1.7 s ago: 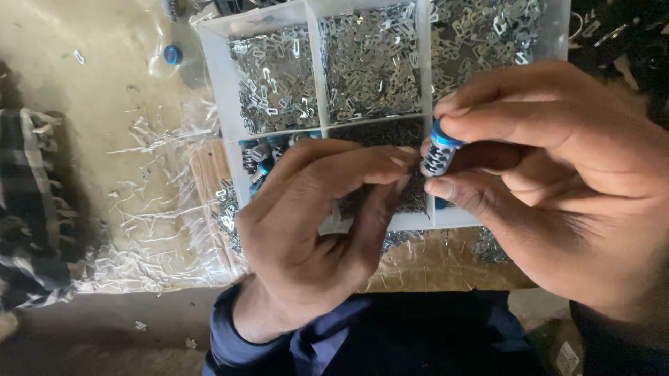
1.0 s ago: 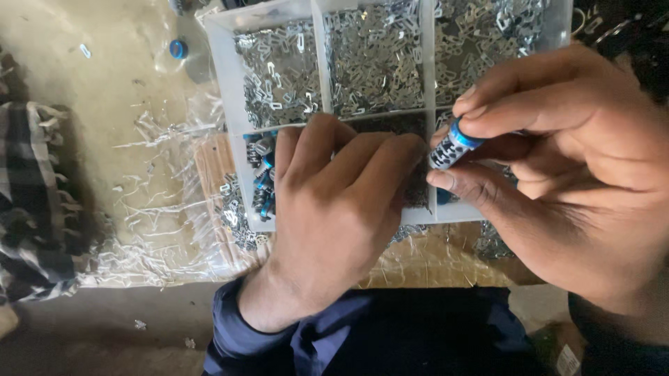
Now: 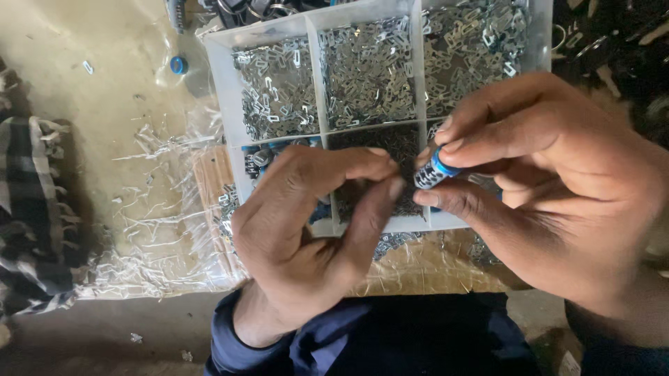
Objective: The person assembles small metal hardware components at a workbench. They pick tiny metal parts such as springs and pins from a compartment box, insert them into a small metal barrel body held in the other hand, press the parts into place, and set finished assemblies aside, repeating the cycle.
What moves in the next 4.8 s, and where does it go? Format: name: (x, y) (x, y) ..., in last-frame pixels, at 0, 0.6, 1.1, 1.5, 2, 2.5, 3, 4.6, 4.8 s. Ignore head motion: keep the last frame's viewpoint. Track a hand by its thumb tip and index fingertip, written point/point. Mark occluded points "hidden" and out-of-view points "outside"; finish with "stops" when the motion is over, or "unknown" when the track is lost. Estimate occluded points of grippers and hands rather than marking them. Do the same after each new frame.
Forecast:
blue-capped lock barrel: (434, 170) (435, 178) (435, 189) (453, 137) (466, 125) (466, 108) (441, 140) (660, 302) (556, 301)
left hand: (393, 173)/(378, 154) (397, 196)/(358, 175) (406, 211)/(365, 187) outside/(436, 308) outside (351, 247)/(326, 234) (389, 194)/(384, 176) (408, 332)/(395, 301) (592, 160)/(601, 152)
right hand: (441, 192)/(455, 150) (435, 203)/(457, 154) (432, 210)/(451, 172) (453, 164)/(480, 113) (460, 151)/(490, 96) (457, 143)/(485, 77) (446, 163)/(461, 106) (609, 315)/outside (537, 325)/(581, 299)

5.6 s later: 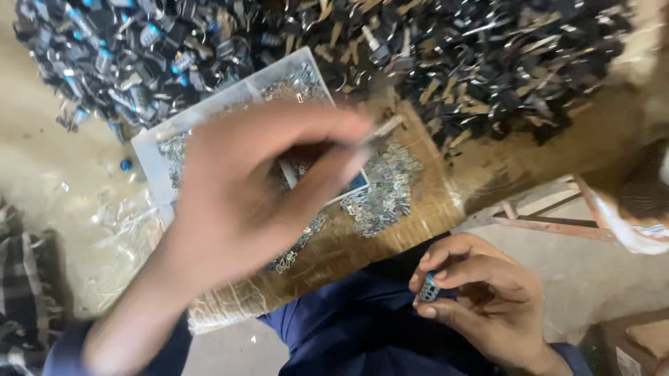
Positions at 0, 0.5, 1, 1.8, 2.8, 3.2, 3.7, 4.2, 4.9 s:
blue-capped lock barrel: (430, 288) (526, 265) (473, 197) (435, 309) (394, 326) (379, 345) (394, 324) (373, 331) (343, 341)
black-headed keys on a ring: (374, 136) (403, 312) (426, 220) stops
left hand: (330, 181)/(339, 158) (402, 346)/(413, 329) (412, 258)/(419, 235) (351, 294)/(346, 271) (371, 318)/(363, 310) (368, 329)/(356, 314) (351, 317)/(344, 305) (344, 364)/(346, 354) (264, 298)/(220, 277)
right hand: (423, 309)/(435, 285) (513, 290)/(541, 258) (466, 223)/(495, 199) (439, 338)/(438, 287) (404, 347)/(396, 309) (391, 365)/(379, 326) (401, 345)/(396, 301) (369, 362)/(356, 343) (351, 363)/(343, 327)

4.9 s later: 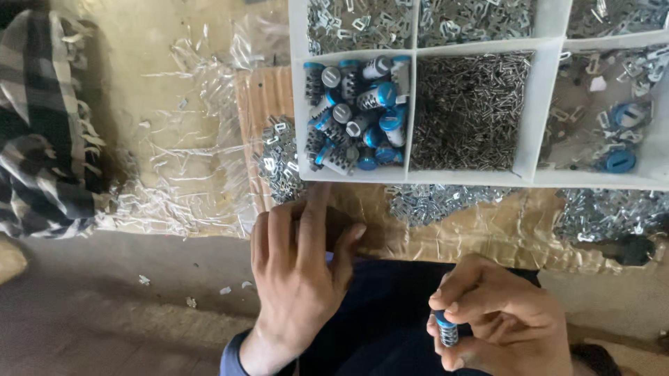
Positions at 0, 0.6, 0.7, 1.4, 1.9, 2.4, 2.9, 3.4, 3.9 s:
blue-capped lock barrel: (446, 328) (440, 335) (433, 323) (468, 317) (434, 337) (486, 336) (476, 329) (527, 347) (533, 334)
left hand: (354, 231)/(312, 186) (364, 257)/(332, 205) (344, 266)/(339, 223) (435, 319)/(433, 318) (416, 320)/(415, 307) (389, 296)/(396, 295) (466, 352)/(476, 343) (478, 268)/(486, 227) (471, 276)/(478, 241)
right hand: (448, 355)/(455, 316) (436, 352)/(442, 312) (433, 353)/(439, 312) (470, 342)/(476, 296) (443, 351)/(439, 315) (485, 358)/(498, 311) (484, 357)/(486, 325) (516, 357)/(539, 323) (519, 361)/(545, 318)

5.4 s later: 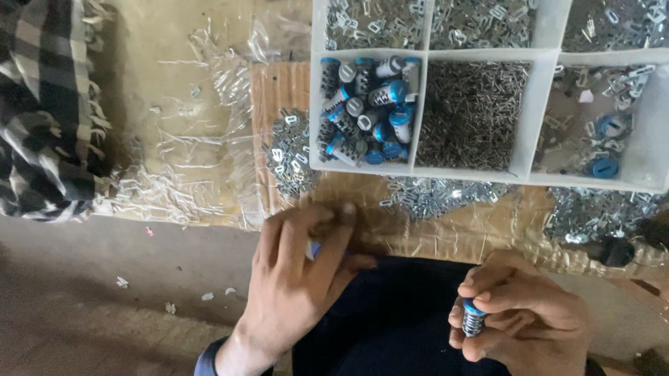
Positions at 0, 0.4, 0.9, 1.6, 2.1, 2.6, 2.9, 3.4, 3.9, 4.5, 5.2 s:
blue-capped lock barrel: (473, 319) (444, 302) (505, 369) (600, 331) (438, 316) hidden hidden hidden hidden hidden hidden
black-headed keys on a ring: (631, 244) (631, 244) (631, 244) (567, 353) (408, 326) hidden hidden hidden hidden hidden hidden
blue-capped lock barrel: hidden hidden hidden hidden hidden hidden hidden hidden (614, 60) (554, 115) (555, 110)
left hand: (354, 259)/(346, 219) (419, 304)/(414, 300) (488, 363)/(502, 292) (542, 322)/(548, 304) (392, 318)/(383, 318) (380, 129)/(386, 81) (367, 135)/(384, 101) (370, 142)/(383, 108) (440, 147)/(447, 118) (486, 134)/(489, 109) (501, 140)/(512, 116)
right hand: (460, 334)/(477, 293) (442, 324)/(457, 277) outside/(504, 351) (593, 336)/(601, 319) (453, 326)/(463, 298) (519, 323)/(569, 231) (517, 136)/(536, 62) (513, 145)/(518, 98) (607, 101)/(627, 29) (565, 139)/(574, 92) (555, 139)/(580, 79)

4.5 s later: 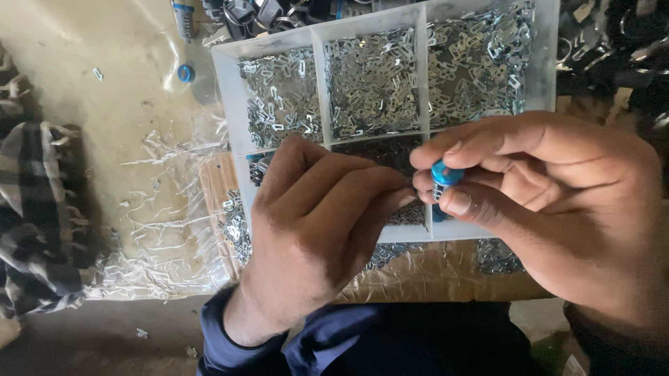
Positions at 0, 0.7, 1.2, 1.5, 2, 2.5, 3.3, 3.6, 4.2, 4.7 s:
blue-capped lock barrel: (444, 180) (444, 176) (435, 198) (431, 193) (443, 175) (435, 189) (430, 202) (431, 205) (432, 198) (434, 200)
left hand: (396, 198)/(388, 182) (406, 205)/(403, 191) (408, 212)/(390, 202) (413, 219)/(389, 208) (398, 181)/(380, 159) (406, 207)/(398, 195) (406, 211)/(387, 206) (404, 211)/(388, 204) (399, 210)/(372, 205) (400, 214)/(363, 210)
right hand: (459, 197)/(454, 161) (451, 199)/(453, 152) (450, 218)/(446, 182) (446, 212)/(442, 173) (451, 194)/(454, 147) (453, 209)/(449, 163) (443, 221)/(444, 182) (439, 226)/(440, 188) (442, 217)/(447, 175) (432, 226)/(441, 177)

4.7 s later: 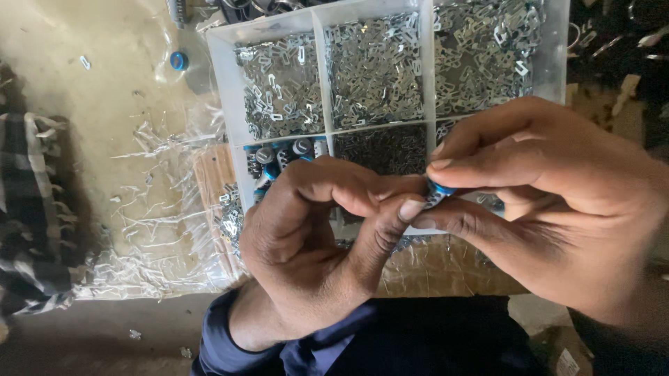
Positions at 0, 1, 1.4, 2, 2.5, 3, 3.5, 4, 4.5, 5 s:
blue-capped lock barrel: (438, 191) (445, 156) (435, 176) (439, 182) (533, 240) (480, 363) (553, 329) (647, 274) (611, 342) (512, 367)
left hand: (404, 205)/(366, 201) (395, 171)/(397, 156) (404, 188)/(369, 180) (404, 194)/(372, 201) (345, 210)/(347, 198) (667, 51)/(663, 35) (339, 354)/(334, 334) (486, 301)/(505, 286) (456, 275)/(459, 234) (430, 305)/(436, 286)
right hand: (435, 218)/(446, 167) (446, 183)/(462, 124) (437, 195)/(451, 147) (438, 211)/(459, 168) (495, 261)/(529, 187) outside/(495, 359) (535, 348)/(577, 317) (623, 296)/outside (589, 362)/(632, 323) outside/(525, 349)

